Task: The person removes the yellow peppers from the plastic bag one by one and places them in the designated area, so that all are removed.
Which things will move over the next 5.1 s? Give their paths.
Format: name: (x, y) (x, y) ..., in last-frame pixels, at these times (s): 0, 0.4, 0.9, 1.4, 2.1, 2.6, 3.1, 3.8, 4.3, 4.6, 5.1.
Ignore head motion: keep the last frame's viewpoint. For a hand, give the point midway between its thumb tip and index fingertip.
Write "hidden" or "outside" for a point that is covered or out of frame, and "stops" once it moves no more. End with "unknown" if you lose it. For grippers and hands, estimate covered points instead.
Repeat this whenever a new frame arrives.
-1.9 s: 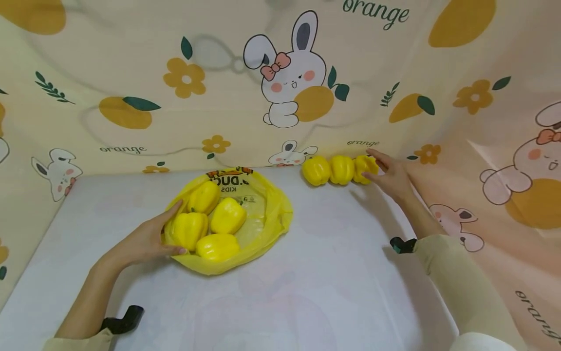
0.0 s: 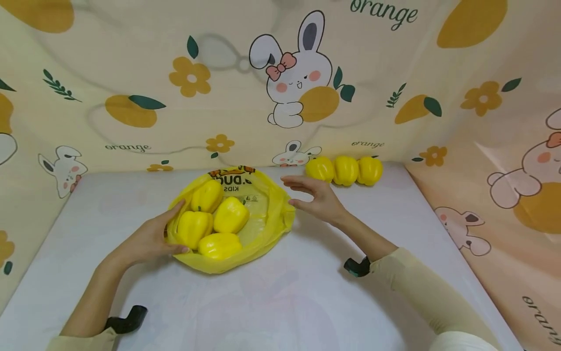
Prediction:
yellow bell pepper: (231, 214) (231, 214) (231, 214) (227, 214) (228, 212) (228, 212) (237, 206) (265, 194) (288, 192) (300, 192) (318, 192)
right hand: (291, 191) (271, 199) (252, 210) (241, 211) (234, 208) (233, 210) (242, 203) (272, 192) (296, 189) (307, 190) (325, 191)

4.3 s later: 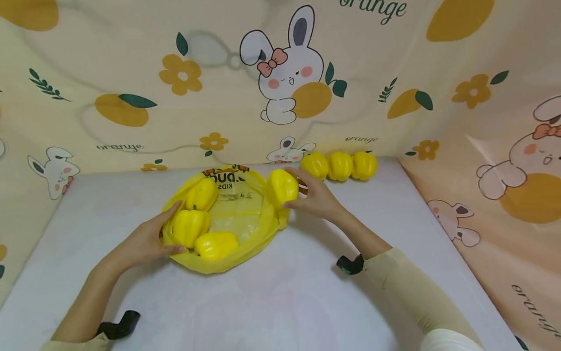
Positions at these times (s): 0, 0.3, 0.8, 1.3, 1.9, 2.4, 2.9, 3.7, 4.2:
yellow bell pepper: (282, 188) (295, 188) (312, 188) (322, 190) stops
right hand: (290, 186) (302, 186) (319, 187) (329, 188) (329, 191) (331, 192) (334, 186) (309, 188) (282, 200)

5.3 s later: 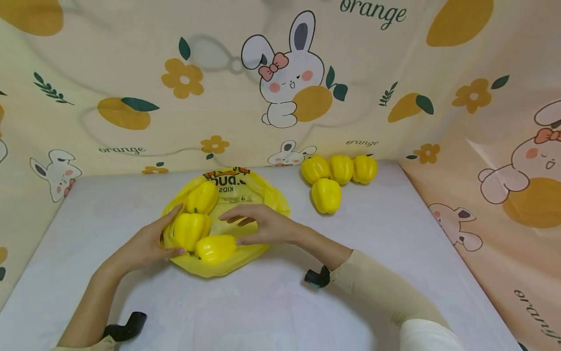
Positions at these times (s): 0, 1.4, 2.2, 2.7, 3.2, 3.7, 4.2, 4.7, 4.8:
yellow bell pepper: (216, 249) (217, 250) (237, 228) (255, 210) (281, 199) (303, 190) (325, 184) (346, 183) (349, 183)
right hand: (233, 232) (218, 250) (237, 226) (257, 208) (281, 196) (306, 187) (330, 180) (352, 176) (355, 177)

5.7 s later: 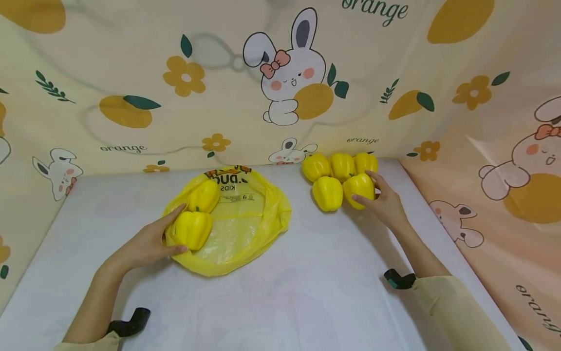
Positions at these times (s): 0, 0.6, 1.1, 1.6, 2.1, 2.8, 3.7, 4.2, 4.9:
right hand: (365, 183) (360, 185) (359, 185) (360, 174) (335, 173) (293, 183) (229, 210) (209, 223) (198, 227)

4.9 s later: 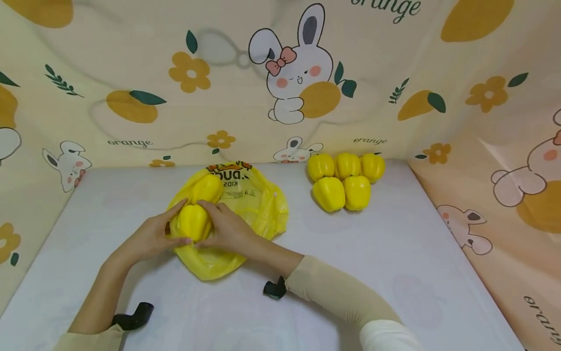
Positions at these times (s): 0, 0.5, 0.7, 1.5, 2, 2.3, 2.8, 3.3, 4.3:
yellow bell pepper: (194, 223) (200, 221) (207, 215) (257, 193) (282, 186) (296, 185) (324, 180) (346, 178) (382, 178)
right hand: (201, 223) (207, 219) (215, 214) (266, 191) (293, 183) (308, 182) (334, 179) (356, 178) (393, 178)

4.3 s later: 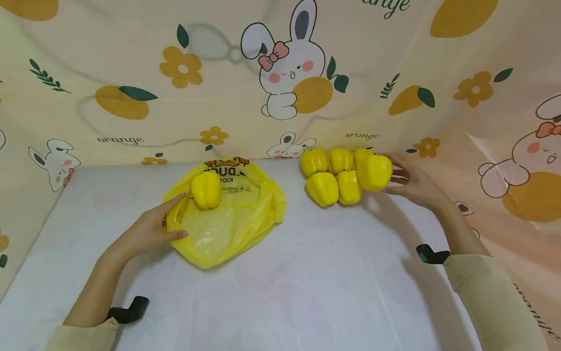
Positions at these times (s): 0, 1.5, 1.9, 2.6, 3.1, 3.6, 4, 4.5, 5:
yellow bell pepper: (374, 173) (373, 188) stops
right hand: (385, 172) (384, 187) (388, 182) (359, 170) (323, 166) (290, 168) (265, 171) (243, 177) (225, 183)

